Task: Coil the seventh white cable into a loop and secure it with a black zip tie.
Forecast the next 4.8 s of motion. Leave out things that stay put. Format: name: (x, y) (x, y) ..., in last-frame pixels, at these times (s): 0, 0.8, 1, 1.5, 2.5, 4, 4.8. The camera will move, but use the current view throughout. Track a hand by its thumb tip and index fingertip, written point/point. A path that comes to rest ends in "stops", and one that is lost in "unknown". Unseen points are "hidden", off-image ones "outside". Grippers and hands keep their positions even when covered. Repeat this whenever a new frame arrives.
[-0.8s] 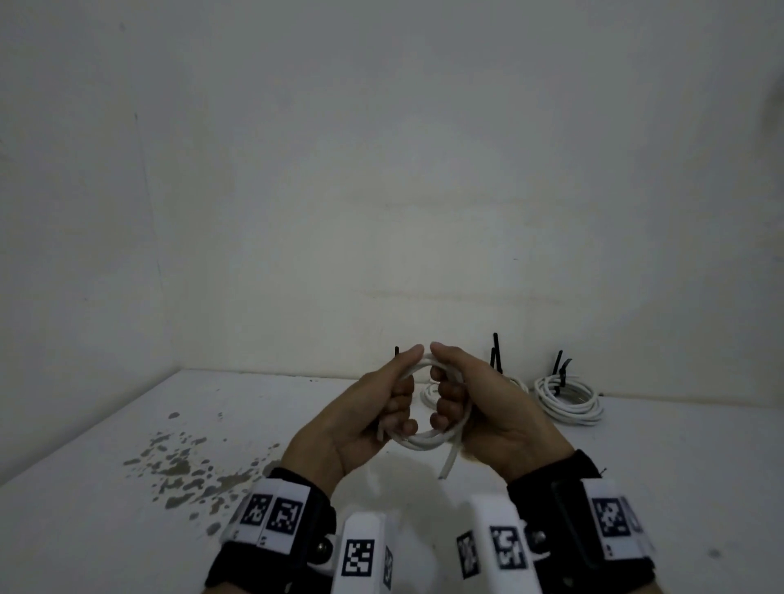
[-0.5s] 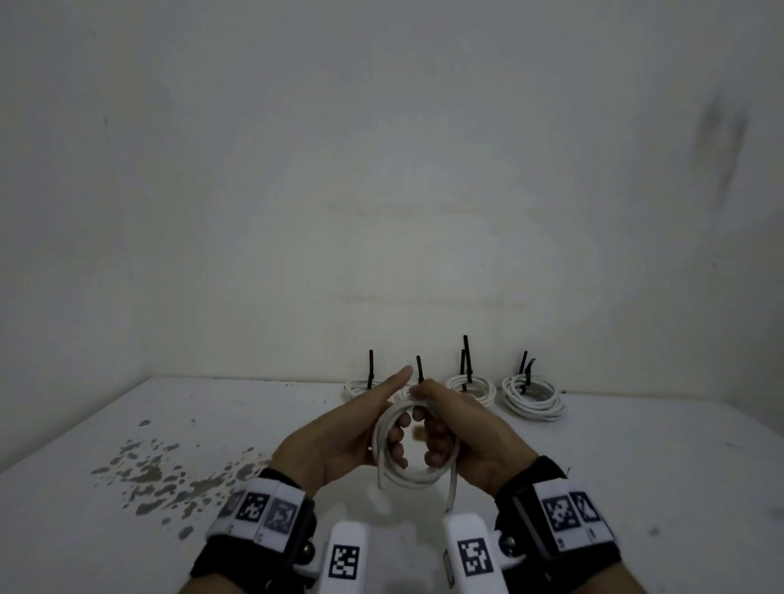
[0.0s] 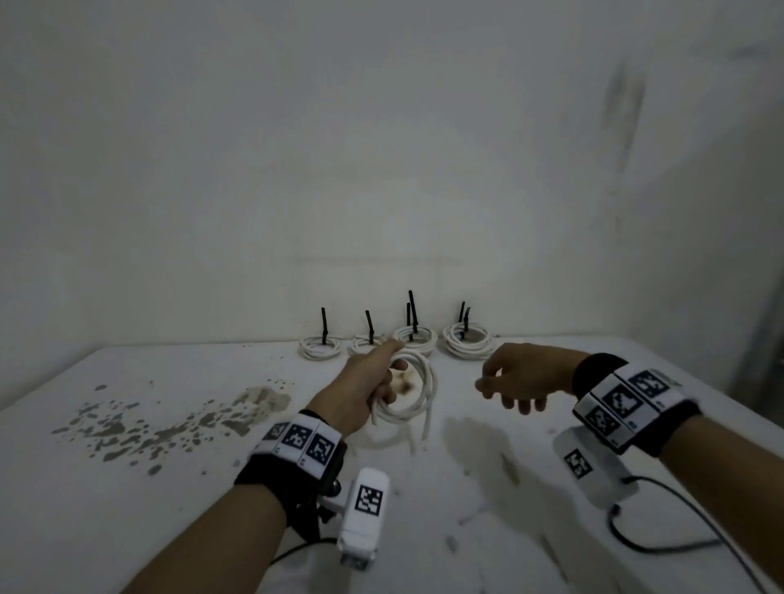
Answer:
coiled white cable: (404, 386) (517, 417) (520, 408) (479, 381) (307, 347) (295, 325) (292, 324)
black zip tie: hidden (627, 490) (578, 414) (494, 349) (318, 311) (331, 306) (331, 307)
left hand: (404, 341)/(405, 369) (512, 371)/(515, 397) (509, 361)/(511, 389) (466, 339)/(451, 371) (303, 309)/(309, 313) (312, 307)/(317, 310) (309, 307)/(311, 307)
right hand: (478, 383)/(495, 402) (597, 479)/(610, 484) (582, 392)/(590, 408) (495, 373)/(498, 369) (313, 308)/(317, 311) (340, 304)/(333, 287) (338, 309)/(332, 294)

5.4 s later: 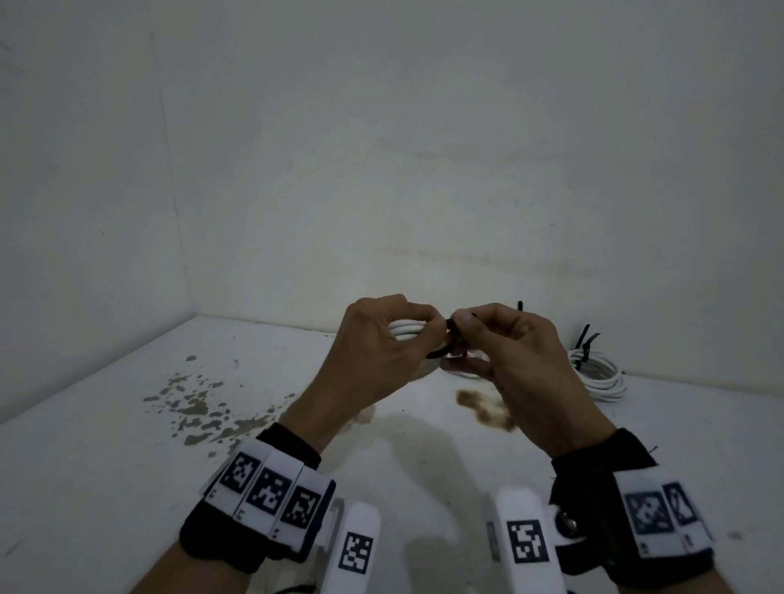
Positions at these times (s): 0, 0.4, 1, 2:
coiled white cable: (409, 332) (414, 356) (433, 381) (458, 366)
black zip tie: (447, 339) (461, 319) (452, 331) (459, 333)
left hand: (436, 316)/(439, 331) (423, 308)/(429, 323) (433, 314)/(441, 337) (425, 340)/(441, 345)
right hand: (461, 314)/(451, 327) (502, 290)/(505, 309) (469, 298)/(478, 318) (486, 381)/(480, 374)

